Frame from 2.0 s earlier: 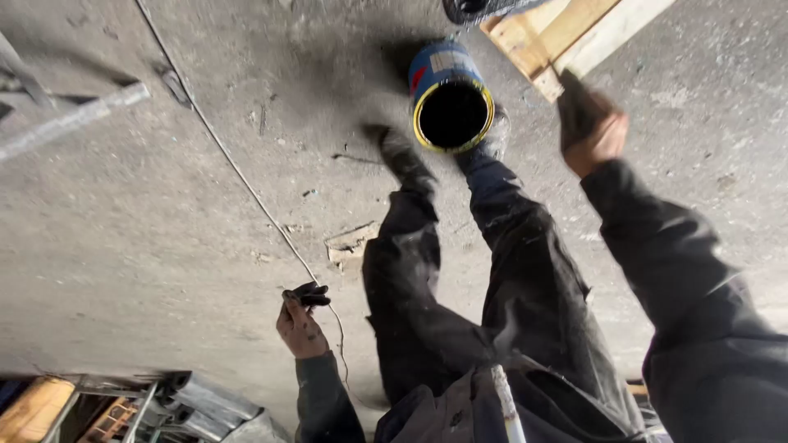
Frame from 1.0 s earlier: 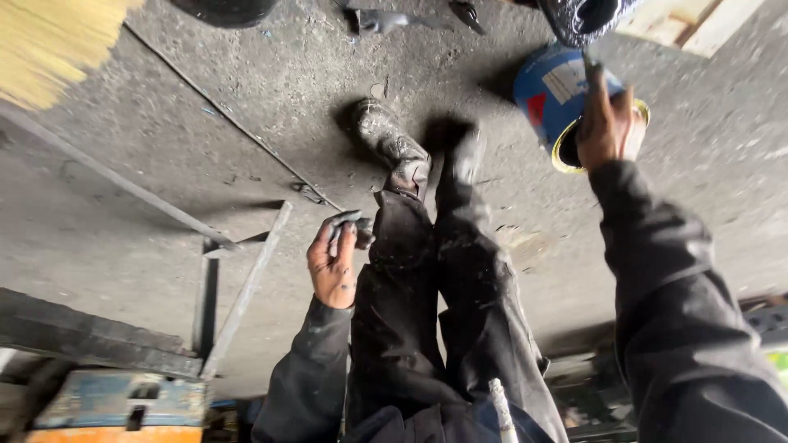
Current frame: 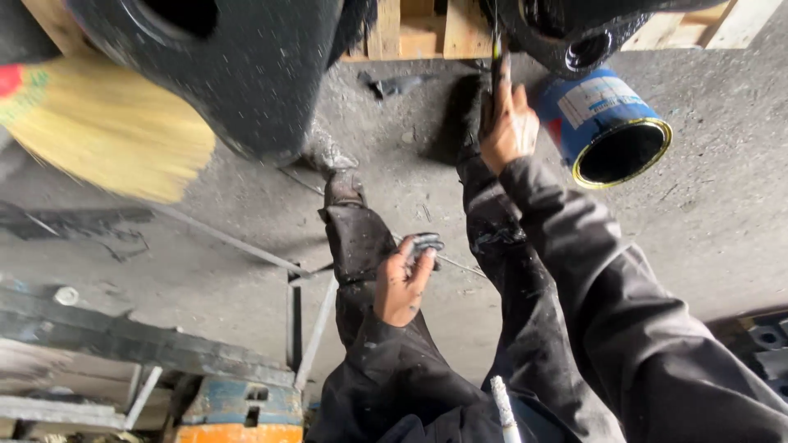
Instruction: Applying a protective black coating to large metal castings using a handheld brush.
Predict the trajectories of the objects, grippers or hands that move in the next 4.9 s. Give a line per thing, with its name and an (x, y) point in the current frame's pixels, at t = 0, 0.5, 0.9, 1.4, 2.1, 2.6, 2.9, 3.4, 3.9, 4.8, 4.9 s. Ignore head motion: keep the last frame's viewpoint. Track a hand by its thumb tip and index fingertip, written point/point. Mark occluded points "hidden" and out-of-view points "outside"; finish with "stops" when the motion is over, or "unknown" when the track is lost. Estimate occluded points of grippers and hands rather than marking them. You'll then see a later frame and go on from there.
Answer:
small paint roller with yellow-black handle: (496, 39) outside (477, 52) (523, 95) outside outside outside hidden hidden hidden hidden
left hand: (432, 251)/(437, 241) (377, 208)/(373, 197) (453, 103)/(442, 76) (497, 133)/(496, 124) outside outside (587, 6)/outside outside outside outside outside
right hand: (488, 106)/(507, 63) (489, 13)/(486, 20) (467, 85)/(491, 61) (499, 232)/(492, 225) (501, 255)/(503, 240) (499, 246)/(501, 232) (503, 246)/(506, 231) (502, 236)/(503, 223) (495, 227)/(496, 214) stops

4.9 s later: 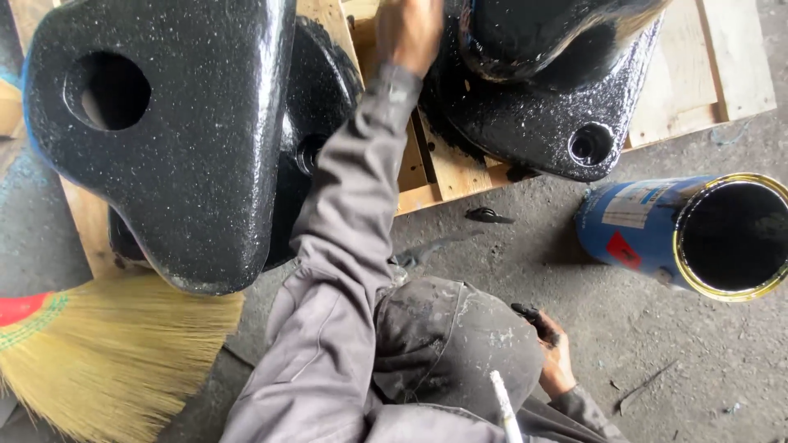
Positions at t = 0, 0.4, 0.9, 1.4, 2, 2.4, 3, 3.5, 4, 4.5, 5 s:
small paint roller with yellow-black handle: hidden (410, 169) (415, 39) (421, 45) (427, 51) (432, 56) (443, 179) (468, 140) (391, 177) (436, 87) (450, 185)
left hand: outside (370, 234)/(365, 211) (413, 54)/(402, 29) unknown
right hand: (522, 323)/(517, 309) (506, 318)/(501, 305) (509, 320)/(504, 311) (510, 324)/(504, 312) (517, 337)/(512, 323) (518, 331)/(515, 322) (520, 337)/(516, 327) stops

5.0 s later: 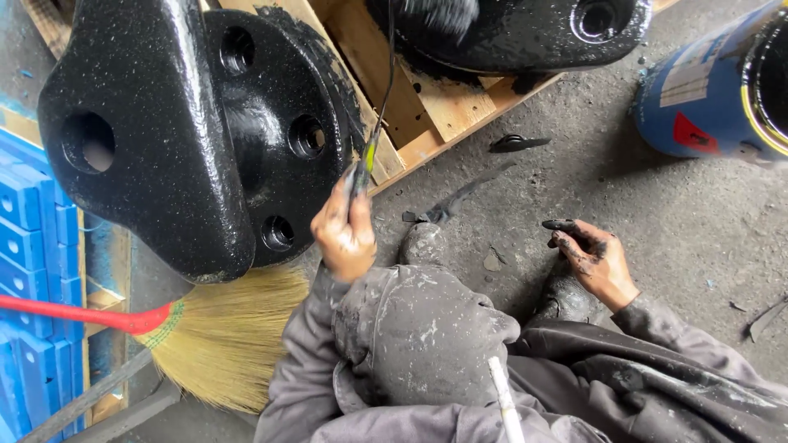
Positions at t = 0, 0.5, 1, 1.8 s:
small paint roller with yellow-black handle: (382, 117) (410, 44) (327, 72) (478, 167)
left hand: (357, 188)/(351, 162) (394, 103)/(384, 75) (320, 108)/(342, 102) (502, 225)/(512, 191)
right hand: (558, 240)/(554, 231) (558, 244)/(554, 235) (554, 246)/(550, 236) (508, 243)/(507, 225)

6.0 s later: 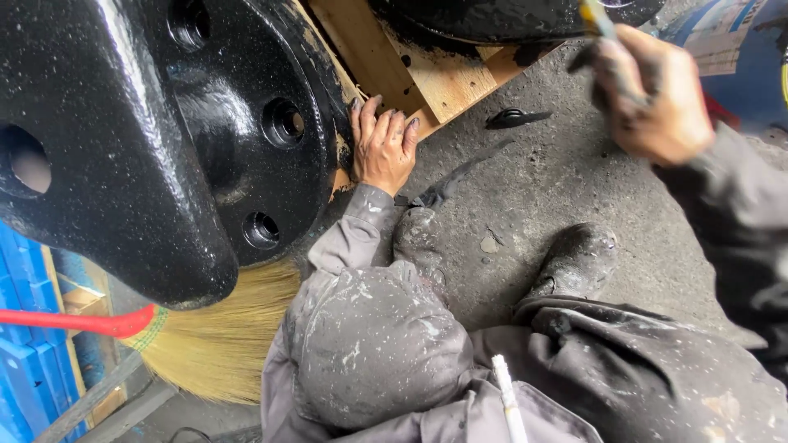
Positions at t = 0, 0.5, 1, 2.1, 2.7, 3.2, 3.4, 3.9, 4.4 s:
small paint roller with yellow-black handle: (593, 15) hidden hidden hidden outside outside outside outside outside
left hand: (416, 121)/(400, 113) (422, 120)/(404, 113) (415, 110)/(402, 101) (419, 107)/(406, 101) (422, 102)/(406, 95) (422, 101)/(406, 96) (422, 100)/(407, 94) (422, 93)/(405, 87) (417, 93)/(401, 82)
right hand: (598, 53)/(589, 72) outside outside outside (571, 10)/(564, 33) (652, 13)/(632, 46) outside/(658, 28) (563, 39)/(559, 60) outside

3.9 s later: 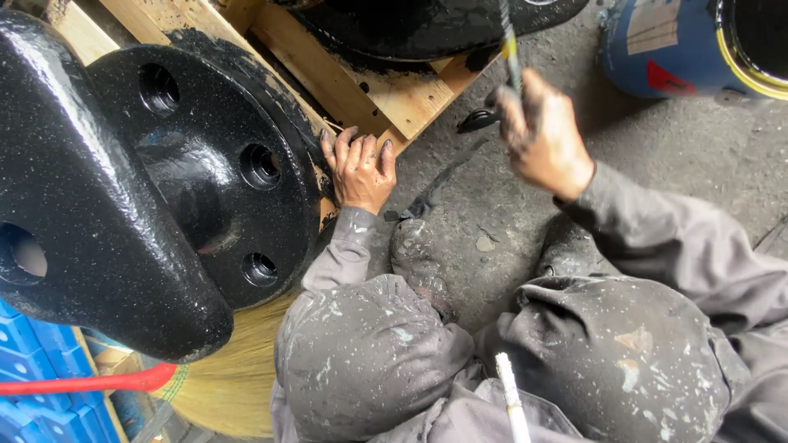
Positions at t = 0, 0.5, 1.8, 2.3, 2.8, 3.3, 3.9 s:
small paint roller with yellow-black handle: (508, 43) (571, 9) (511, 53) (554, 55) (593, 56) (393, 1) outside
left hand: (389, 142)/(372, 138) (384, 142)/(368, 134) (379, 149)/(366, 137) (369, 147)/(361, 135) (367, 146)/(358, 132) (377, 137)/(361, 121) (379, 134)/(361, 121)
right hand: (508, 79)/(508, 98) (557, 23)/(553, 12) (545, 97)/(535, 53) (547, 61)/(531, 41) (640, 96)/(622, 61) (414, 14)/outside outside

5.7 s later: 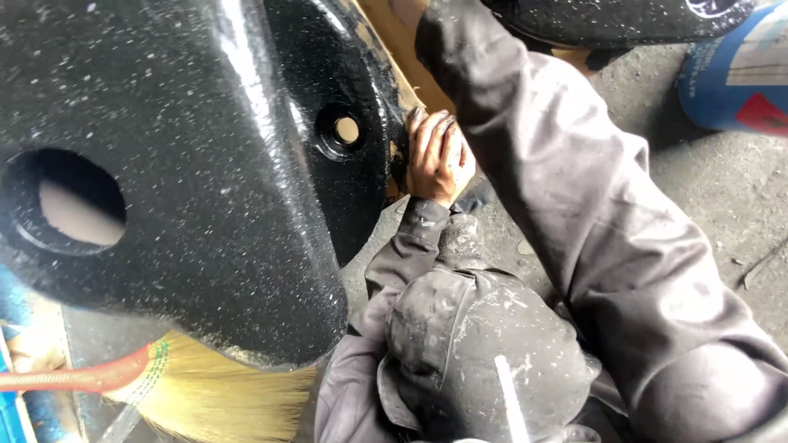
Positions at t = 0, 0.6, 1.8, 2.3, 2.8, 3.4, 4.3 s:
small paint roller with yellow-black handle: hidden (506, 61) hidden hidden hidden (742, 107) (659, 157)
left hand: (455, 127)/(456, 119) (454, 129)/(450, 115) (452, 136)/(453, 127) (450, 138)/(450, 127) (458, 138)/(457, 125) (447, 117)/(444, 105) (435, 129)/(431, 106)

